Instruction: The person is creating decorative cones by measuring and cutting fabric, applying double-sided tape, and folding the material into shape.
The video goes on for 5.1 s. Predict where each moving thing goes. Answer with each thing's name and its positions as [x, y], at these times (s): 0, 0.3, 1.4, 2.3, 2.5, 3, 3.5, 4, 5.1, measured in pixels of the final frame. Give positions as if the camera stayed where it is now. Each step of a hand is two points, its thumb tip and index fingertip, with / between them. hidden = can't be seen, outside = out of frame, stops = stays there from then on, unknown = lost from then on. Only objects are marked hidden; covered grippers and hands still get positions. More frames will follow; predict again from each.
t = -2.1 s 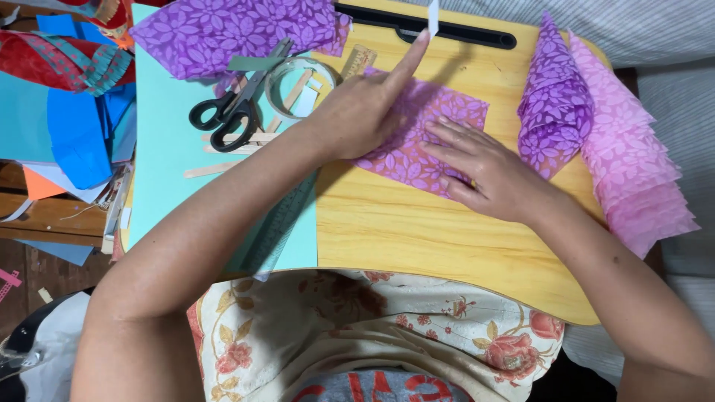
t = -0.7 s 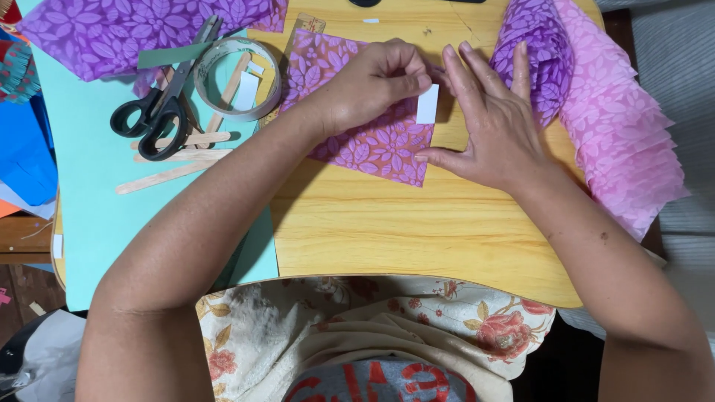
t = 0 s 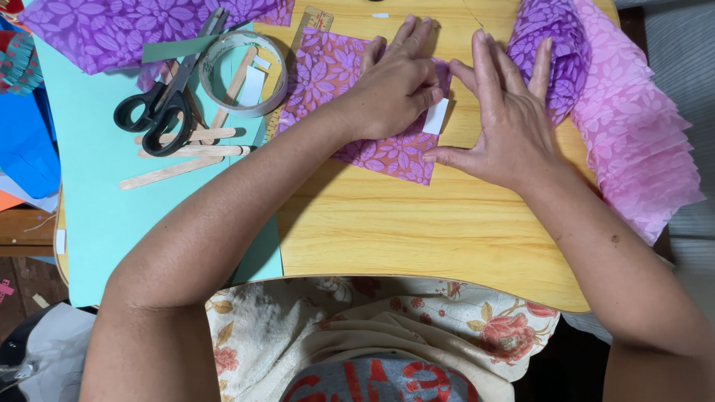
left hand: [439, 93]/[427, 102] [435, 94]/[421, 100] [439, 111]/[422, 108] [437, 116]/[420, 111] [437, 113]/[422, 98] [441, 93]/[440, 96] [443, 90]/[437, 87] [442, 102]/[432, 86] [445, 103]/[434, 91]
right hand: [427, 159]/[482, 36] [425, 162]/[479, 40] [429, 160]/[462, 50] [428, 156]/[435, 136] stops

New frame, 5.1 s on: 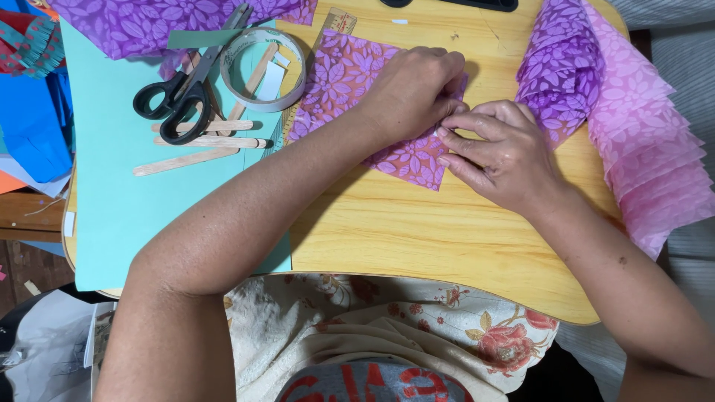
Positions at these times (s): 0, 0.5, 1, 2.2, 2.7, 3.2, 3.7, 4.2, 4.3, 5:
purple floral fabric sheet: [360, 95] [360, 95] [360, 95] [374, 143] [378, 163] [365, 147] [389, 159] [370, 189] [371, 189] [363, 198]
white double-sided tape strip: [444, 126] [445, 117] [443, 122] [425, 92] [431, 128] [418, 98] [417, 93] [414, 110] [413, 114] hidden
left hand: [456, 108]/[446, 95] [445, 75]/[445, 65] [435, 62]/[430, 60] [389, 55]/[368, 59] [393, 73]/[378, 77] [379, 53]/[358, 57] [393, 75]/[387, 61] [396, 121]/[390, 121] [393, 121]/[388, 123] [388, 122]/[385, 118]
right hand: [447, 157]/[445, 139] [451, 163]/[444, 137] [453, 165]/[445, 140] [420, 111]/[420, 123] [418, 104]/[426, 127] [416, 122]/[417, 134] [433, 125]/[423, 125] [422, 131]/[419, 141] [419, 134]/[419, 144] [412, 141]/[417, 151]

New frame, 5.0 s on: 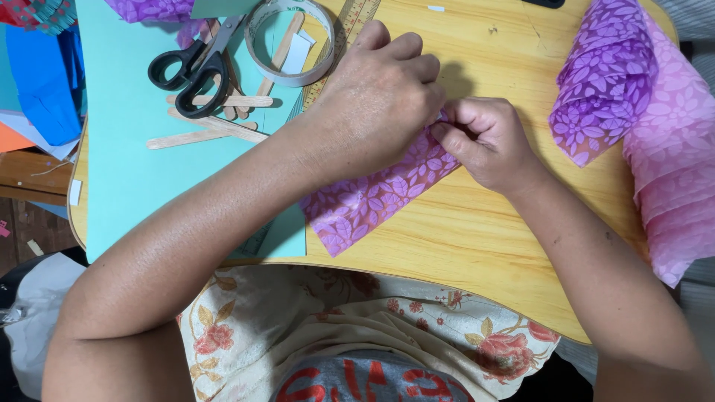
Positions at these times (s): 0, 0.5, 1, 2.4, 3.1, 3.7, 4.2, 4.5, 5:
purple floral fabric sheet: [380, 188] [380, 188] [374, 184] [427, 89] [418, 107] [469, 82] [459, 89] stops
left hand: [418, 109]/[415, 105] [418, 115]/[417, 108] [417, 123]/[408, 123] [366, 98]/[371, 41] [392, 13]/[396, 9] outside/[434, 58] [420, 31]/[433, 53] [436, 32]/[446, 55] [437, 60]/[447, 68]
right hand: [439, 132]/[443, 143] [436, 135]/[437, 143] [436, 138]/[440, 146] [504, 103]/[494, 81] [493, 88]/[470, 64] [537, 85]/[508, 38] [509, 114]/[500, 61] [514, 109]/[511, 57] [513, 119]/[512, 63]

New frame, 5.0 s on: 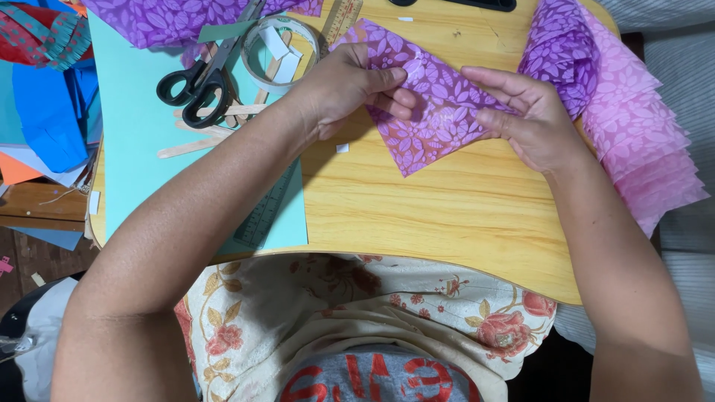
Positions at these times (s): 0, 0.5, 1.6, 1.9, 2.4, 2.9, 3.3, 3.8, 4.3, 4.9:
purple floral fabric sheet: [430, 103] [430, 102] [424, 109] [419, 102] [422, 104] [416, 117] [415, 122] [411, 126] [412, 127] [416, 117]
left hand: [402, 74]/[411, 80] [395, 79]/[405, 87] [393, 102]/[407, 97] [384, 88]/[384, 98] [382, 83]/[392, 96] [382, 108]/[400, 109] [374, 123]/[355, 145] [371, 132]/[365, 141] [364, 139]/[353, 149] [377, 107]/[396, 108]
right hand: [477, 121]/[470, 73] [491, 106]/[476, 77] [496, 107]/[478, 84] [493, 103]/[478, 83] [490, 104]/[476, 84] [487, 122]/[470, 99] [501, 112]/[479, 95] [510, 115]/[481, 91] [512, 111]/[483, 90] [487, 112]/[492, 86]

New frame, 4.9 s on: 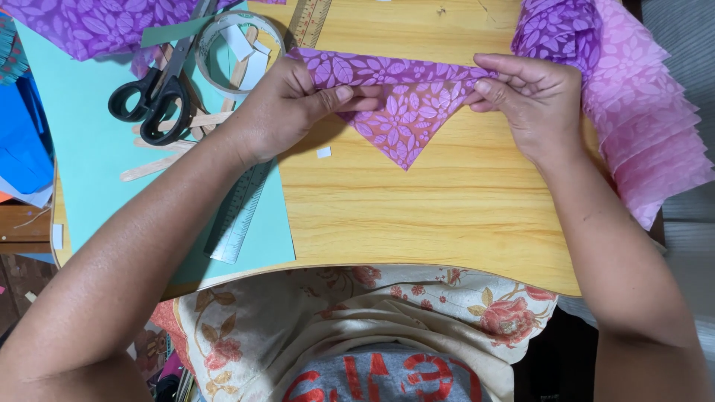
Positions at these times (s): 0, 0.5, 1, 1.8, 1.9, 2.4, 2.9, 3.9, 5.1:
purple floral fabric sheet: [400, 100] [397, 104] [393, 97] [392, 95] [391, 95] [386, 108] [386, 109] [390, 127] [400, 122]
left hand: [354, 95]/[376, 93] [351, 84]/[367, 89] [344, 69]/[357, 79] [346, 77]/[360, 84] [350, 84]/[359, 93] [342, 122]/[366, 122] [336, 132]/[344, 134] [380, 168]/[401, 138] [371, 162]/[408, 131]
right hand: [477, 89]/[481, 60] [474, 102]/[472, 82] [475, 100]/[471, 76] [480, 91]/[476, 74] [481, 90]/[477, 74] [480, 83]/[474, 72] [480, 82]/[473, 71] [485, 83]/[477, 77] [491, 110]/[479, 88]

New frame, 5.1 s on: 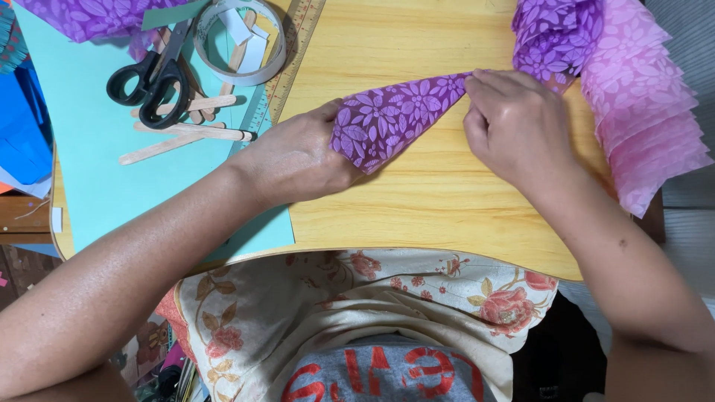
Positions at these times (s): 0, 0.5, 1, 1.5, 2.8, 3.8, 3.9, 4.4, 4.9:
purple floral fabric sheet: [393, 115] [397, 115] [386, 107] [392, 54] [378, 37] [416, 48] [421, 43] [447, 51] [433, 81]
roll of double-sided tape: [240, 40] [240, 40] [240, 40] [240, 40] [240, 40] [240, 40] [240, 40] [241, 32] [313, 47]
left hand: [365, 156]/[402, 123] [361, 154]/[391, 133] [359, 146]/[379, 128] [368, 75]/[374, 77] [337, 6]/[327, 5] outside outside [257, 73]/[253, 48] [295, 76]/[293, 80]
right hand: [485, 102]/[473, 80] [455, 155]/[447, 104] [459, 142]/[475, 57] [428, 134]/[421, 86] [443, 125]/[423, 113] [428, 82]/[411, 66] [436, 78]/[428, 69] [458, 96]/[464, 47] [425, 71]/[431, 11]

